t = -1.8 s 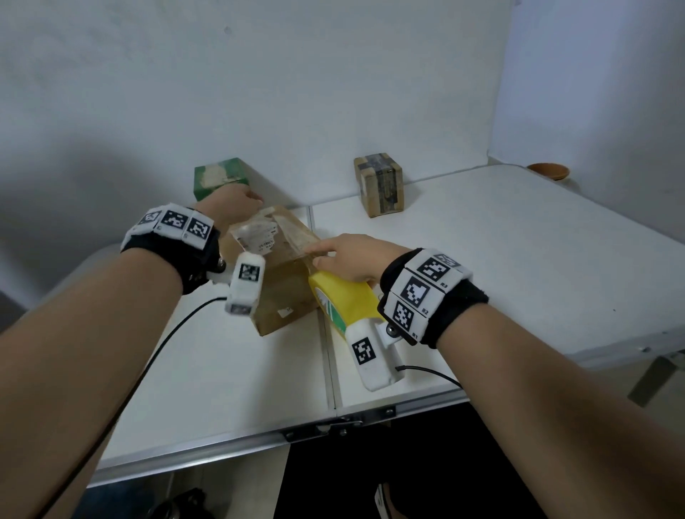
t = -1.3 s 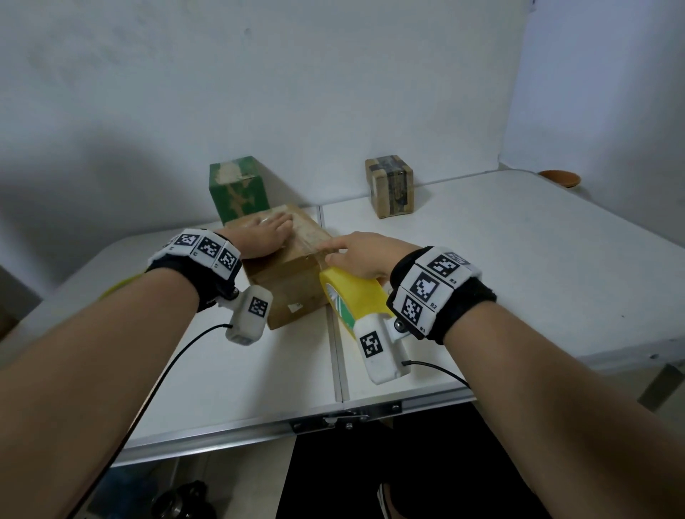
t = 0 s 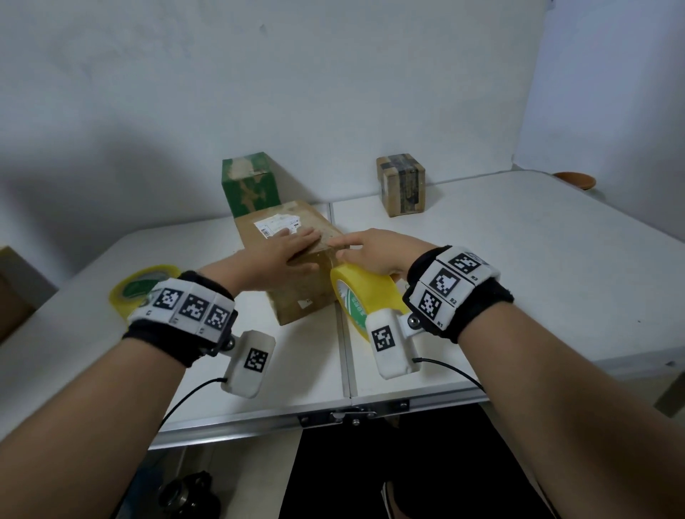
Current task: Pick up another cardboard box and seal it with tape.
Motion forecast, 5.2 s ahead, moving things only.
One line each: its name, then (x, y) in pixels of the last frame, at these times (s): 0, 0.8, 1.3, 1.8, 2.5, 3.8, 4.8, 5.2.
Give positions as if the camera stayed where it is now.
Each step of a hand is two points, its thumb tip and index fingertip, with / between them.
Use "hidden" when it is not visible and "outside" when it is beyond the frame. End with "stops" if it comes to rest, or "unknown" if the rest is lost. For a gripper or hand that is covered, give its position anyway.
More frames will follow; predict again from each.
large brown cardboard box: (291, 262) (293, 259) (305, 244) (320, 248) (324, 243) (320, 237) (321, 233) (321, 230)
yellow tape roll: (367, 300) (371, 282) (318, 108) (312, 114) (329, 133) (362, 272) (335, 265) (335, 265)
left hand: (317, 262)/(318, 232) (306, 253)/(316, 222) (282, 178)/(283, 174) (335, 215)/(319, 168) (329, 213)/(313, 179) (336, 210)/(335, 165) (346, 191)/(347, 169) (346, 192)/(346, 168)
right hand: (339, 251)/(327, 240) (342, 224)/(354, 247) (318, 51)/(311, 73) (314, 68)/(309, 118) (330, 82)/(318, 123) (350, 220)/(344, 252) (387, 263)/(385, 251) (400, 273)/(404, 265)

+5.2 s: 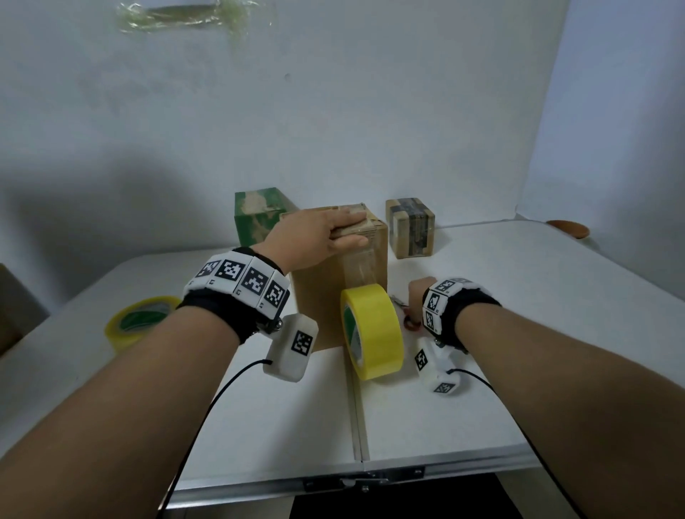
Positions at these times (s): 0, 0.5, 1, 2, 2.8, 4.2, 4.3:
large brown cardboard box: (337, 275) (339, 274) (330, 270) (320, 267) stops
yellow tape roll: (371, 332) (371, 332) (371, 332) (319, 333) (320, 340) (319, 331) (318, 332)
red-handled scissors: (408, 315) (403, 213) (344, 193) (326, 222) (330, 199) (355, 260) (355, 262)
left hand: (365, 239)/(364, 213) (363, 243)/(362, 209) (351, 247)/(339, 207) (332, 275)/(326, 281) (341, 281)/(340, 283) stops
right hand: (410, 319)/(413, 310) (401, 234)/(397, 231) (343, 219)/(339, 206) (325, 236)/(340, 219) (328, 217)/(333, 200) (351, 274)/(372, 274) (358, 273)/(372, 276)

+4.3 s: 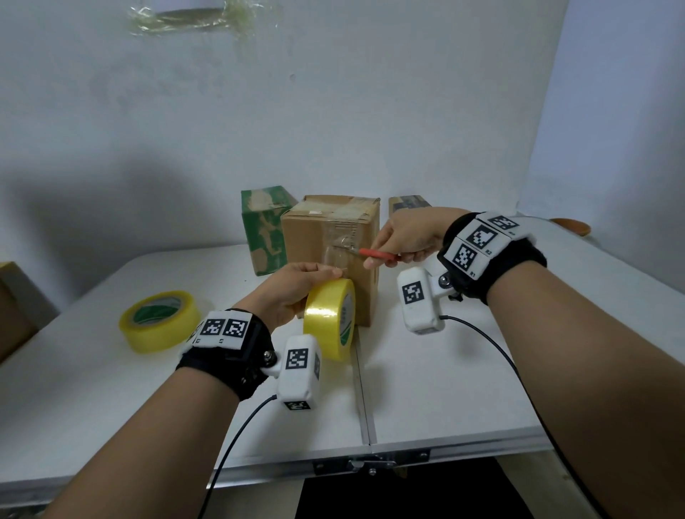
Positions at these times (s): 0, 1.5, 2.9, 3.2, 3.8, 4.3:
large brown cardboard box: (332, 258) (332, 258) (336, 248) (344, 246) (349, 248) (350, 255)
yellow tape roll: (330, 318) (229, 343) (254, 334) stops
red-handled scissors: (364, 253) (406, 308) (425, 313) stops
left hand: (348, 273)/(344, 280) (254, 323)/(251, 323) (288, 213)/(295, 223) (348, 205)/(350, 206) (343, 202)/(344, 206) (317, 198)/(313, 228)
right hand: (365, 266)/(378, 269) (413, 300)/(417, 296) (350, 204)/(344, 215) (358, 200)/(347, 213) (389, 196)/(375, 228) (371, 189)/(367, 217)

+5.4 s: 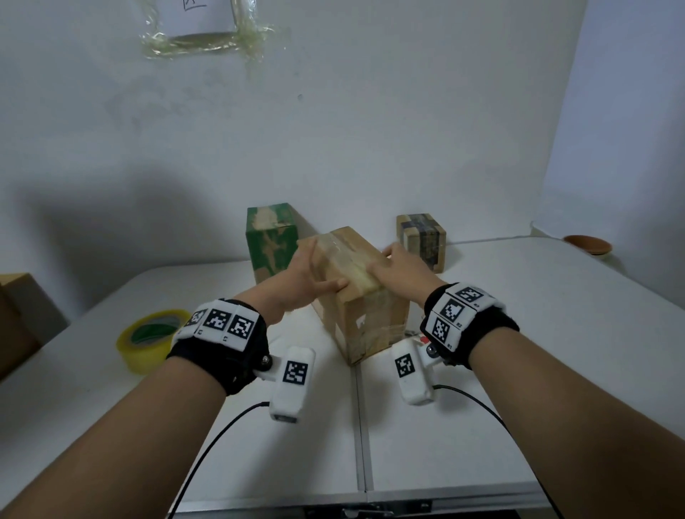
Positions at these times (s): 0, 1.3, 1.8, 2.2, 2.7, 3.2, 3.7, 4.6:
large brown cardboard box: (359, 294) (329, 298) (333, 299) (337, 306) stops
yellow tape roll: hidden (206, 368) (222, 313) (258, 251) (279, 234) (318, 231) (313, 261) (277, 340)
left hand: (348, 280)/(323, 245) (250, 329)/(212, 345) (254, 313)/(248, 314) (287, 256)/(292, 247) (306, 245)/(302, 229) (272, 203)/(284, 185) (289, 238)/(304, 199) (264, 301)/(278, 263)
right hand: (368, 263)/(383, 256) (354, 279)/(347, 266) (346, 271)/(340, 257) (303, 189)/(285, 206) (314, 201)/(310, 191) (313, 227)/(313, 215) (326, 228)/(307, 246) (296, 301)/(284, 306)

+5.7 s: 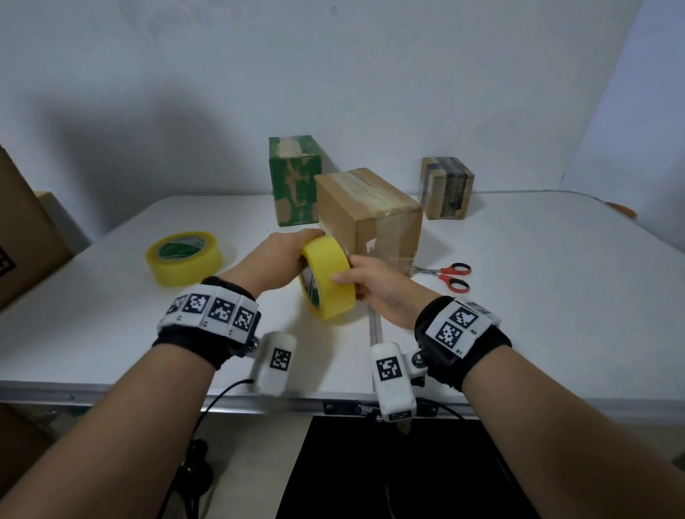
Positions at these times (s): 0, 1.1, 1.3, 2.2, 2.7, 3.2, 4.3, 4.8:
large brown cardboard box: (368, 223) (368, 223) (368, 223) (368, 223) (368, 223) (368, 223) (356, 239) (350, 245)
yellow tape roll: (326, 277) (325, 283) (323, 278) (324, 281) (328, 258) (353, 124) (374, 166) (361, 163)
left hand: (301, 253)/(320, 232) (341, 237)/(335, 241) (333, 238)/(331, 239) (339, 241)/(333, 242) (308, 215)/(306, 216) (307, 68)/(305, 72) (334, 166)/(332, 173) (303, 157)/(305, 171)
right hand: (330, 276)/(322, 271) (321, 265)/(315, 263) (321, 264)/(316, 263) (318, 264)/(317, 265) (316, 234)/(319, 253) (342, 41)/(383, 84) (350, 101)/(377, 121) (357, 96)/(367, 142)

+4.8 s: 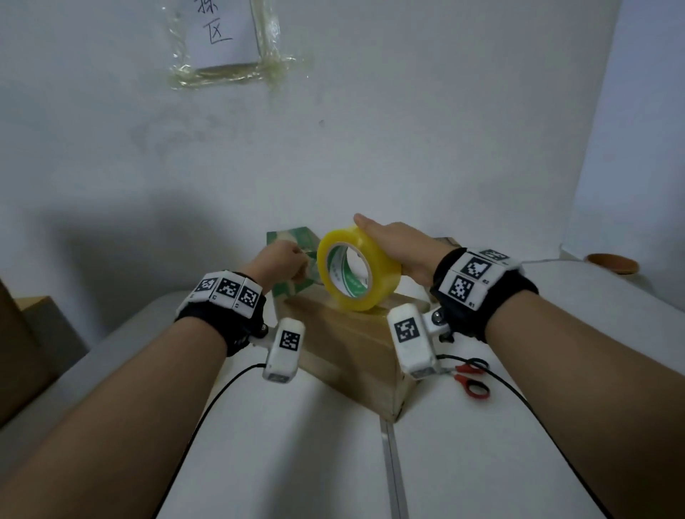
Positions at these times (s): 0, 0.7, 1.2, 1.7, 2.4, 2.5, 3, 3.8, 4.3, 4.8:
large brown cardboard box: (353, 345) (353, 345) (353, 345) (353, 345) (353, 345) (353, 345) (364, 354) (359, 336) (352, 323) (359, 322)
yellow tape roll: (359, 269) (372, 274) (367, 275) (364, 277) (365, 275) (364, 275) (371, 273) (376, 277) (409, 360) (411, 387)
left hand: (300, 261)/(302, 274) (304, 276)/(303, 284) (303, 289)/(312, 298) (295, 309)/(300, 313) (298, 282)/(297, 298) (297, 281)/(294, 297) (399, 335)/(363, 317) (373, 348)/(339, 319) (369, 343)/(338, 312) (369, 342)/(333, 310)
right hand: (350, 211)/(362, 245) (344, 226)/(371, 234) (338, 232)/(358, 244) (341, 234)/(357, 245) (339, 233)/(356, 245) (340, 234)/(354, 245) (358, 222)/(375, 248) (362, 228)/(367, 256) (387, 287)/(392, 322) (403, 334)/(410, 371)

